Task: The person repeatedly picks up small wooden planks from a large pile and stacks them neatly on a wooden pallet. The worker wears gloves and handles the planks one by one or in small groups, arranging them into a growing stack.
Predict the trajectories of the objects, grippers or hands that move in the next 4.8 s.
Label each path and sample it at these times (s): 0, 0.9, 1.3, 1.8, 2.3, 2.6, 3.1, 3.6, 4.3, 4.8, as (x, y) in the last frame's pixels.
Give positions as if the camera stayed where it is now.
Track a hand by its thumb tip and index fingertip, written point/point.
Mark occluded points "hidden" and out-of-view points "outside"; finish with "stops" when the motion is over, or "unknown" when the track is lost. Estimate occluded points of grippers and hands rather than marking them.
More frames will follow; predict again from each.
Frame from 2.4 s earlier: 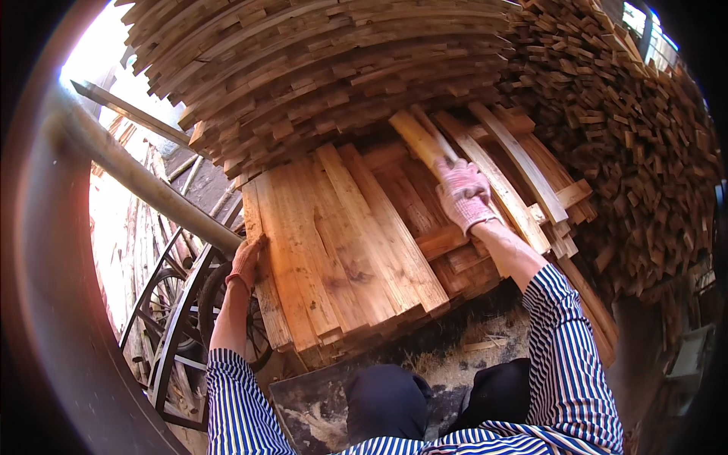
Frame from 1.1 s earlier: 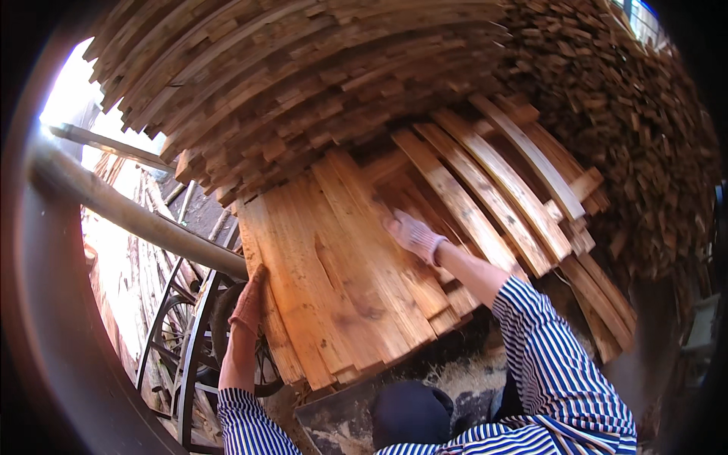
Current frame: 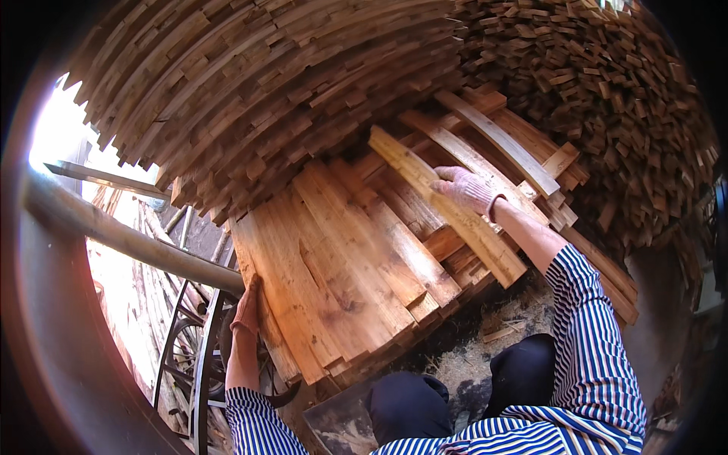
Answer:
knotty wooden plank: (449, 205) (403, 229) (403, 229) (403, 229) (403, 229) (403, 229) (403, 229) hidden hidden hidden
light brown wooden planks: (478, 165) (464, 179) (424, 219) (419, 223) (419, 223) (419, 223) (419, 223) hidden hidden hidden
pale wooden plank: (500, 139) (500, 139) (500, 139) (477, 157) (424, 202) (431, 213) (435, 203) stops
bundle of long wooden planks: (603, 273) (603, 273) (603, 273) (603, 273) (603, 273) (603, 273) (603, 273) (614, 263) (599, 299) (588, 326)
left hand: (255, 277)/(261, 280) (252, 277)/(262, 281) (254, 276)/(260, 281) (246, 280)/(257, 285) (239, 289)/(249, 291) (250, 279)/(262, 277) (376, 281)/(370, 251) (568, 277)/(559, 288) (535, 297)/(539, 296) (538, 313)/(539, 313)
right hand: (431, 186)/(431, 186) (444, 166)/(449, 150) (386, 194)/(391, 179) (467, 163)/(462, 140) (402, 186)/(390, 179) (407, 193)/(403, 172) (569, 268)/(585, 249) (583, 256)/(588, 260) (572, 286)/(582, 284) (568, 314)/(564, 310)

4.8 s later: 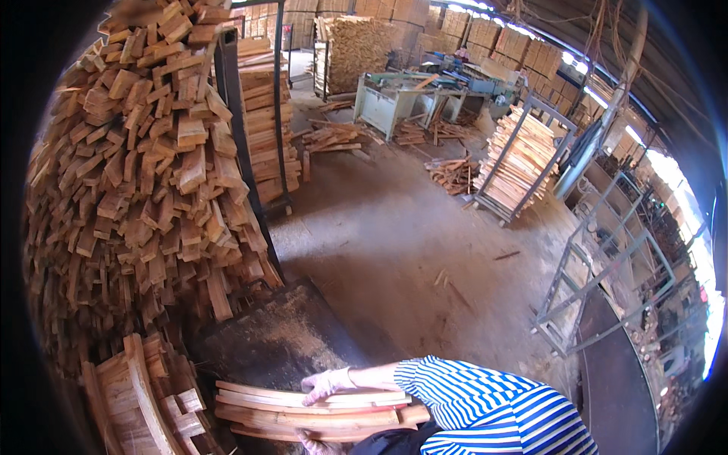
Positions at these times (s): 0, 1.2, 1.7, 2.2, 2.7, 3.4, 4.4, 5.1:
bundle of long wooden planks: (318, 412) outside outside hidden hidden hidden hidden hidden
left hand: (300, 422)/(302, 413) (285, 423)/(256, 413) unknown
right hand: (304, 407)/(304, 387) (286, 422)/(244, 386) (128, 441)/(101, 403) (126, 432)/(110, 426) unknown

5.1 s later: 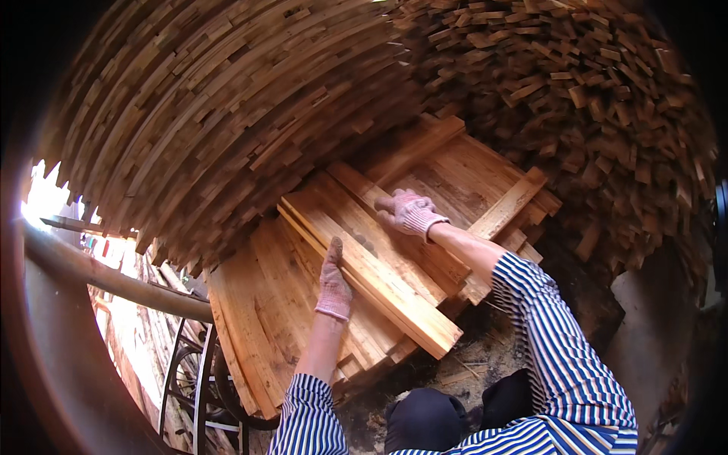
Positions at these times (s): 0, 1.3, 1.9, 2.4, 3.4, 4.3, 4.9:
bundle of wooden planks: hidden hidden hidden hidden hidden outside (313, 219)
left hand: (333, 238)/(354, 238) (366, 233)/(349, 213) (387, 300)/(395, 262) (397, 307)/(394, 290) unknown
right hand: (380, 218)/(378, 206) (414, 225)/(429, 191) (455, 190)/(465, 153) (551, 224)/(562, 194) unknown

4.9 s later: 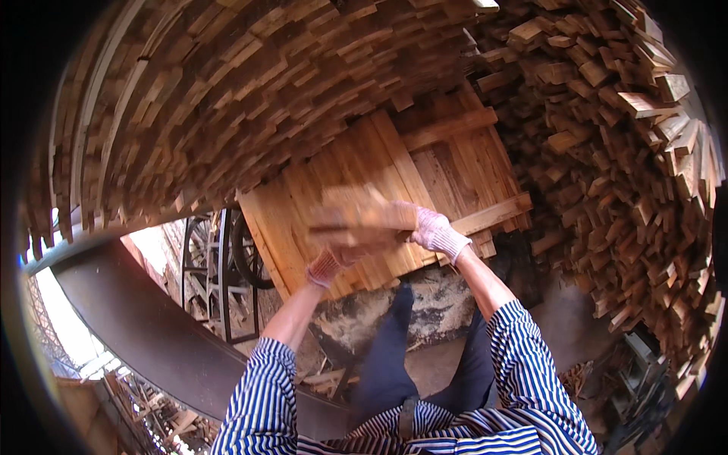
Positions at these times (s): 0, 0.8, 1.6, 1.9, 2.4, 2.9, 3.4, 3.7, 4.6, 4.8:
bundle of wooden planks: (362, 222) (421, 231) (408, 213) (470, 184) (441, 179) hidden hidden hidden hidden hidden
small bundle of wooden planks: hidden hidden hidden hidden hidden hidden hidden hidden (461, 173) (411, 172)
left hand: (360, 234)/(370, 221) (410, 232)/(415, 229) (391, 180)/(405, 192) (432, 200)/(400, 171) (400, 216)/(379, 183) (539, 196)/(532, 181) unknown
right hand: (407, 238)/(392, 204) (429, 248)/(446, 223) (416, 202)/(437, 174) (458, 183)/(479, 167) (439, 168)/(456, 152) (665, 313)/(686, 314) (700, 295)/(706, 307) unknown

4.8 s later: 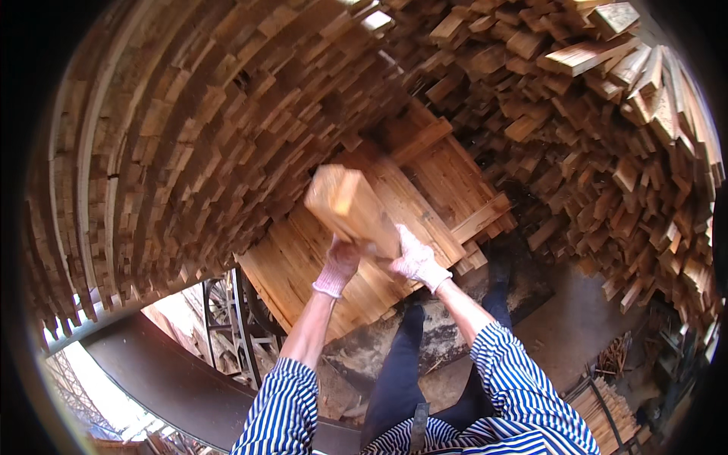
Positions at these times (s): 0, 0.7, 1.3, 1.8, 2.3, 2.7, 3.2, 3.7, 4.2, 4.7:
small bundle of wooden planks: (356, 216) (385, 244) (435, 171) hidden hidden hidden hidden hidden hidden hidden
bunch of wooden planks: hidden hidden hidden (659, 98) (659, 98) (659, 96) (655, 87) (622, 145) (376, 123) (341, 211)
left hand: (372, 249)/(366, 225) (361, 212)/(378, 215) (411, 232)/(381, 190) (407, 185)/(396, 173) unknown
right hand: (375, 264)/(391, 225) (413, 188)/(418, 167) (426, 177)/(434, 160) (479, 246)/(490, 226) unknown

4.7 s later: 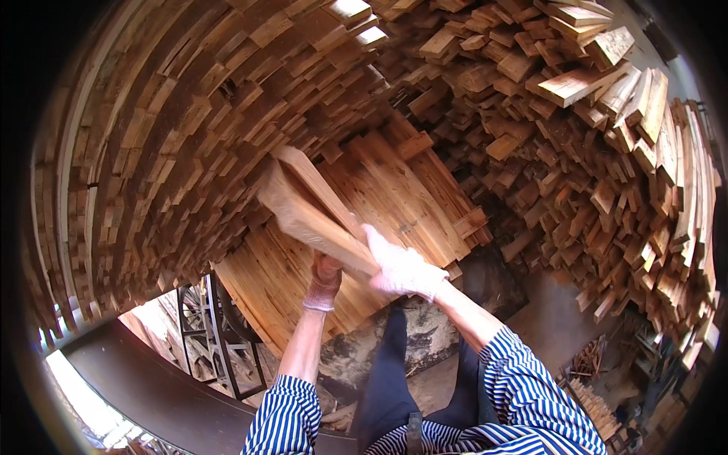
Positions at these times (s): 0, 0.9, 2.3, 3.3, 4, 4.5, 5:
bunch of wooden planks: (324, 222) (389, 257) (441, 171) hidden hidden hidden hidden
narrow wooden plank: hidden hidden hidden (624, 87) (636, 155) (579, 168) (394, 199)
pale speckled wooden plank: (597, 41) (597, 41) (597, 41) (597, 41) (601, 32) (486, 194) (366, 195)
left hand: (332, 243)/(345, 222) (348, 224)/(373, 217) (413, 237)/(383, 195) (601, 131)/(584, 91) (615, 67)/(595, 27) (549, 219)/(511, 153) (394, 225)/(382, 206)
right hand: (376, 273)/(372, 228) (406, 197)/(415, 171) (466, 173)/(459, 155) (560, 194)/(587, 173) (649, 173)/(616, 162) (557, 247)/(569, 195) (391, 264)/(407, 211)

